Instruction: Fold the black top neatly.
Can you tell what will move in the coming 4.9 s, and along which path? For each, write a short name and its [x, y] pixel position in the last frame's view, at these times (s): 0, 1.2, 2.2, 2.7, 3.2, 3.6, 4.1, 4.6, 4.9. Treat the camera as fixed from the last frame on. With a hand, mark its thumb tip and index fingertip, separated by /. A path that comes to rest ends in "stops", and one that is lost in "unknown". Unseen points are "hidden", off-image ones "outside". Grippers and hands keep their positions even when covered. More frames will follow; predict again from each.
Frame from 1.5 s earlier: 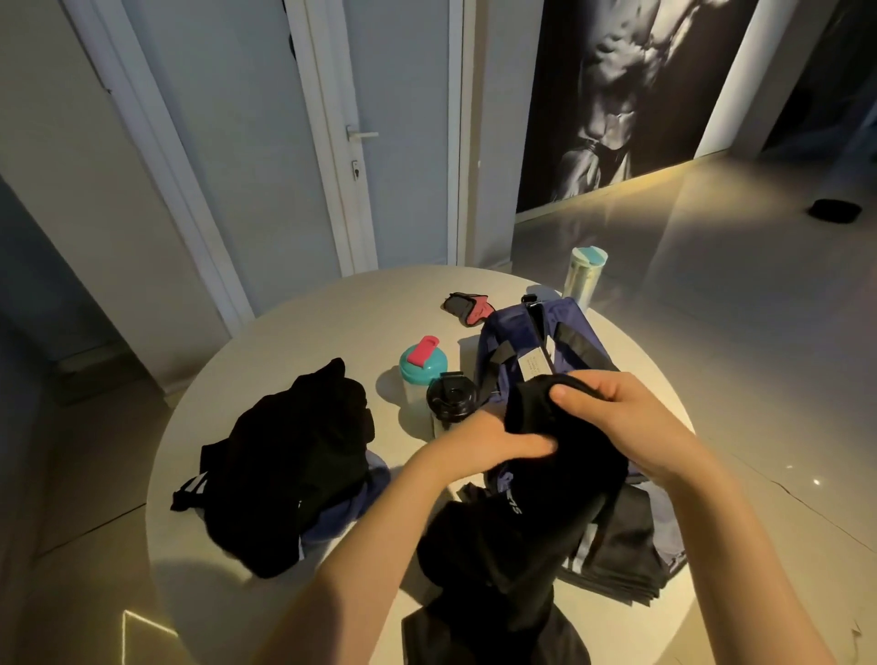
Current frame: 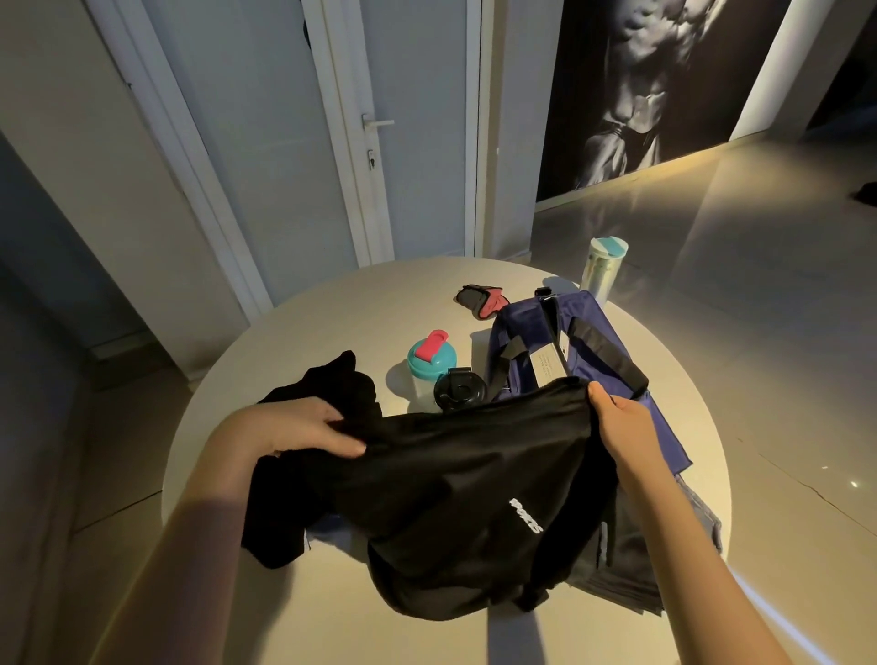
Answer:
black sports T-shirt: [459, 500] [460, 562] [471, 545] [468, 572] [470, 574] [479, 573] [468, 538] [475, 548] [474, 545]
left hand: [363, 450]/[358, 454] [342, 455]/[337, 470] outside/[401, 592] [377, 520]/[380, 516] [430, 584]/[422, 537] [416, 553]/[426, 533] [353, 459]/[357, 458] [416, 640]/[427, 579] [430, 588]/[427, 575]
right hand: [597, 378]/[586, 408] [564, 429]/[581, 463] [482, 648]/[511, 584] [550, 552]/[543, 547] [485, 617]/[505, 569] [512, 606]/[513, 603] [574, 568]/[577, 576] outside/[496, 642] [511, 590]/[501, 606]

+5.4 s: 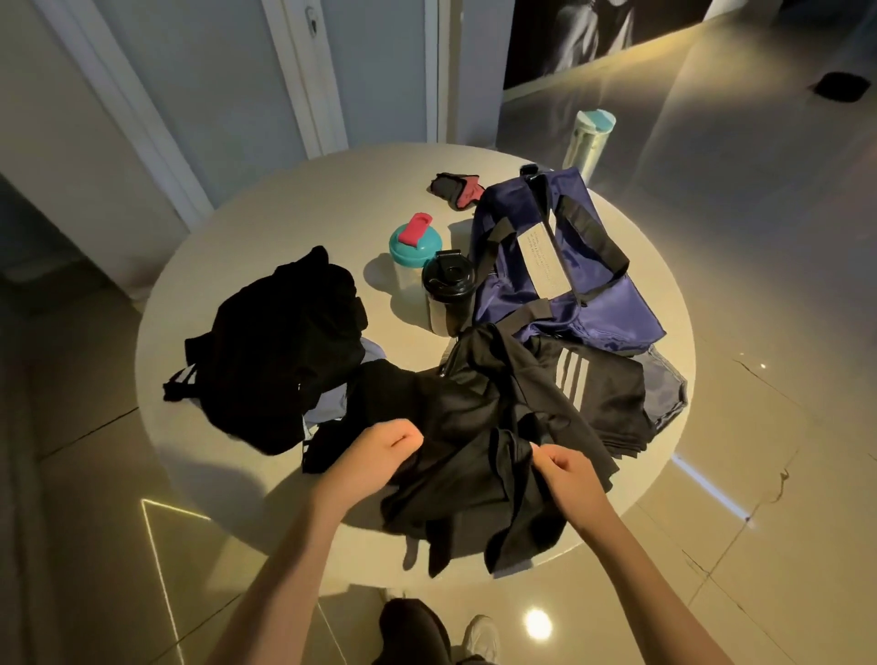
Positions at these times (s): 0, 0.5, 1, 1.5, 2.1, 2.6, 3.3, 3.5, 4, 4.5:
black sports T-shirt: [466, 455] [464, 490] [454, 479] [448, 472] [427, 422] [453, 429] [468, 439] [467, 441] [478, 431] [473, 438]
left hand: [419, 435]/[414, 455] [381, 460]/[385, 445] [371, 411]/[371, 411] [378, 387]/[371, 379] [317, 289]/[326, 284] [434, 336]/[442, 330] [523, 345]/[531, 327] [518, 345]/[530, 328] [526, 333]/[530, 332] [529, 351]/[520, 349]
right hand: [526, 442]/[546, 473] [509, 477]/[515, 477] [498, 412]/[508, 398] [517, 373]/[532, 369] [558, 330]/[560, 340] [545, 346]/[565, 324] [546, 430]/[578, 411] [568, 427]/[574, 429] [598, 363]/[592, 369] [535, 390]/[531, 377]

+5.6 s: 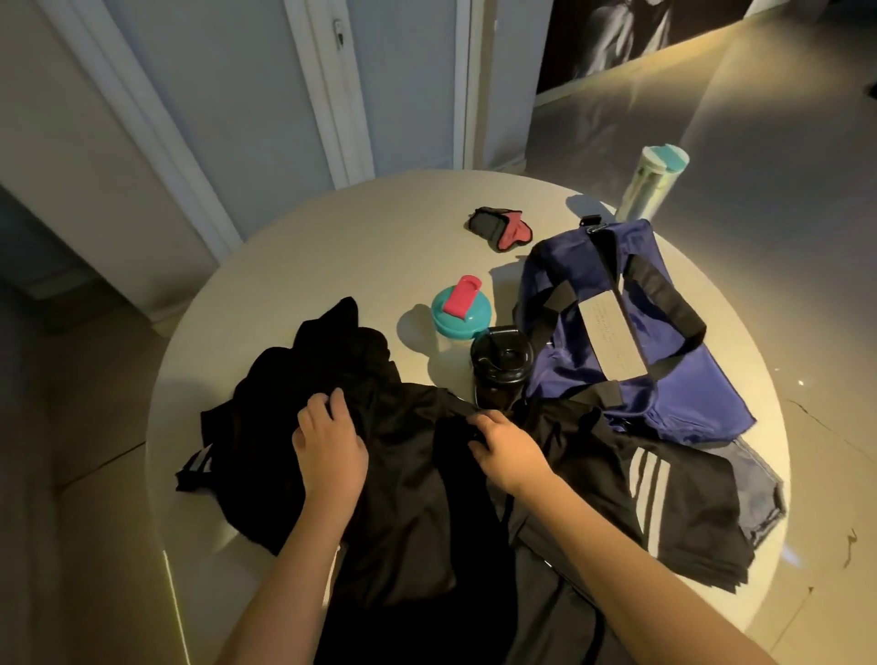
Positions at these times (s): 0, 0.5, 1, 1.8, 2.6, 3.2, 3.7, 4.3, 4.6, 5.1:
black sports T-shirt: [445, 548] [432, 550] [429, 560] [450, 551] [488, 539] [484, 604] [486, 605] [490, 606] [505, 593] [526, 584]
left hand: [349, 444]/[336, 402] [320, 396]/[333, 393] [307, 426]/[311, 426] [407, 437]/[400, 425] [392, 402]/[390, 396] [332, 501]/[350, 500] [342, 537]/[352, 501] [371, 468]/[378, 464] [385, 447]/[388, 436] [387, 441]/[395, 426]
right hand: [470, 441]/[467, 415] [383, 395]/[379, 390] [389, 376]/[383, 392] [467, 429]/[444, 399] [612, 445]/[607, 430] [641, 562]/[656, 560] [620, 546]/[628, 548] [633, 527]/[623, 504] [681, 514]/[685, 513] [711, 497]/[708, 496]

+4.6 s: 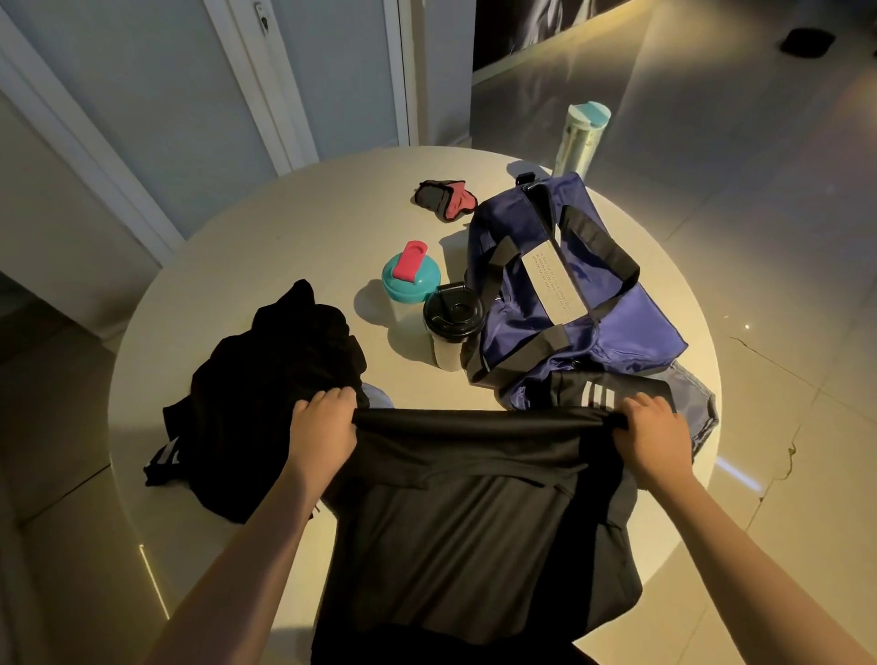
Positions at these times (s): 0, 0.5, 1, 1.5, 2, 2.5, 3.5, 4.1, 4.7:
black sports T-shirt: [477, 524] [494, 511] [491, 541] [492, 547] [487, 542] [485, 501] [480, 549] [487, 562] [487, 562]
left hand: [351, 411]/[353, 401] [352, 405]/[358, 389] [354, 542]/[368, 510] [368, 504]/[374, 482] [380, 454]/[365, 442] [356, 383]/[340, 386] [319, 541]/[329, 503] [348, 504]/[343, 488] [368, 488]/[365, 468]
right hand: [626, 431]/[629, 429] [648, 410]/[645, 410] [619, 506]/[627, 497] [635, 501]/[634, 476] [643, 465]/[642, 464] [640, 400]/[637, 398] [628, 509]/[627, 497] [618, 498]/[614, 479] [605, 485]/[593, 466]

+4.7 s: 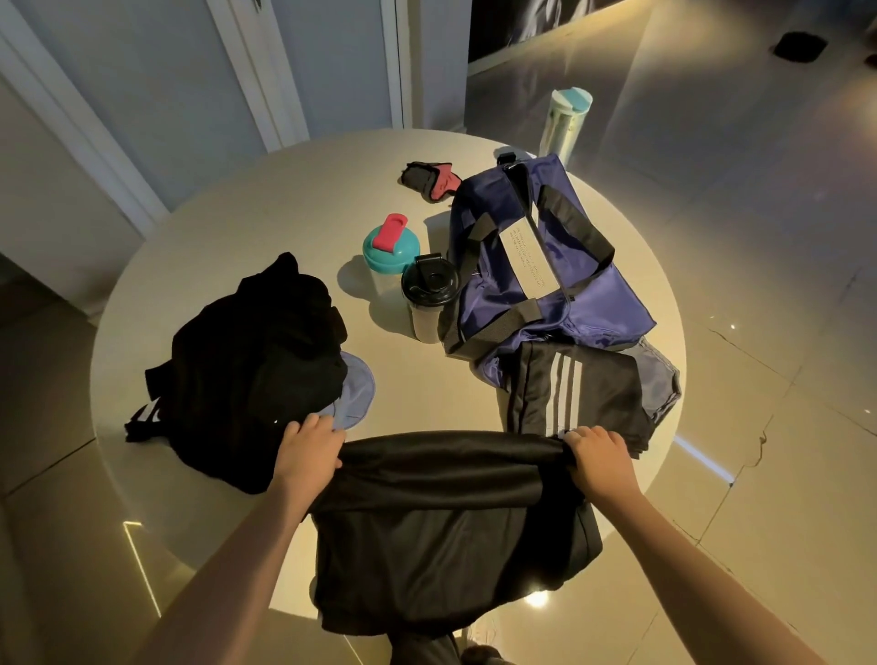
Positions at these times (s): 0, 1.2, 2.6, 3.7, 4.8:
black sports T-shirt: [455, 518] [445, 528] [439, 523] [444, 525] [442, 530]
left hand: [344, 448]/[341, 430] [327, 560]/[308, 547] [295, 473]/[285, 483] [270, 534]/[245, 528] [281, 526]/[255, 523]
right hand: [570, 449]/[560, 433] [563, 558]/[563, 532] [479, 529]/[479, 471] [431, 555]/[420, 500] [456, 545]/[449, 493]

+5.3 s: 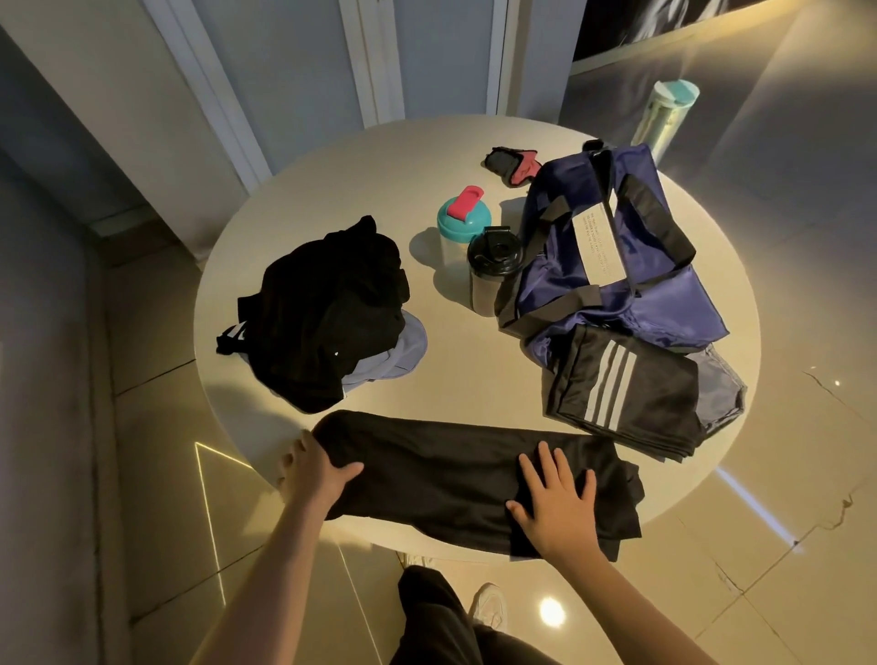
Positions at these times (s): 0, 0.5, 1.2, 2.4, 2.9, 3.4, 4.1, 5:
black sports T-shirt: [473, 484] [466, 476] [510, 478] [504, 480] [502, 475] [500, 480] [504, 482] [503, 460]
left hand: [358, 462]/[300, 430] [344, 437]/[331, 430] [519, 437]/[500, 398] [533, 454]/[517, 429] [540, 473]/[561, 450] [496, 476]/[493, 432] [488, 471]/[476, 427] [460, 464]/[421, 410]
right hand: [503, 495]/[521, 451] [518, 486]/[532, 439] [565, 499]/[555, 466] [570, 485]/[562, 487] [576, 455]/[576, 465] [581, 450]/[581, 479] [572, 464]/[592, 448] [550, 460]/[594, 456]

